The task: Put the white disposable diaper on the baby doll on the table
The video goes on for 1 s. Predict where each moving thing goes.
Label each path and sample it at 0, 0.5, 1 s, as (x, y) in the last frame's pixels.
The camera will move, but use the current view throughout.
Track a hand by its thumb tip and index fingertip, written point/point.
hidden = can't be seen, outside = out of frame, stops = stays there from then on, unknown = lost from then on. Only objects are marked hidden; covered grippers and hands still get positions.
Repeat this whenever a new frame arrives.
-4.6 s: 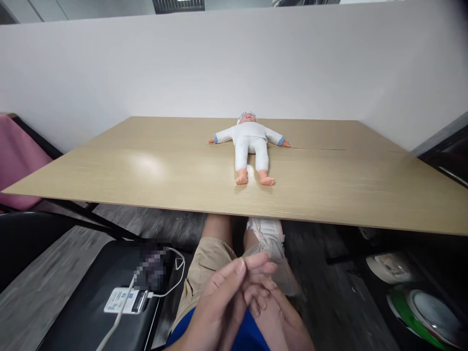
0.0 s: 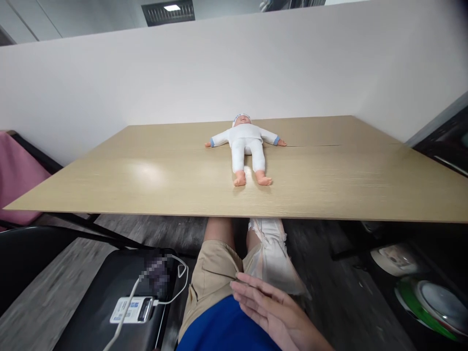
right hand: (257, 290)/(238, 277) (247, 293)/(239, 282) (248, 285)/(253, 286)

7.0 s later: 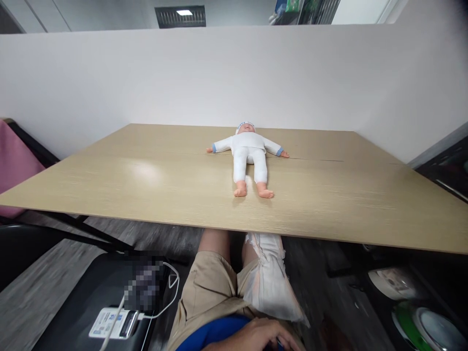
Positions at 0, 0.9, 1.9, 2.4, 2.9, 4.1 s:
left hand: outside outside outside outside/(301, 350) (276, 299)/(286, 271) (229, 310)/(223, 296)

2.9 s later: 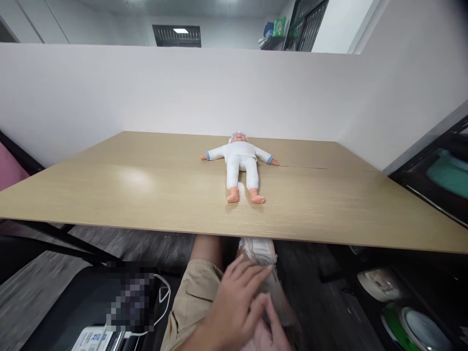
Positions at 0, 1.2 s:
left hand: (268, 301)/(276, 273) (222, 312)/(216, 297)
right hand: (269, 288)/(251, 268) (267, 310)/(218, 278)

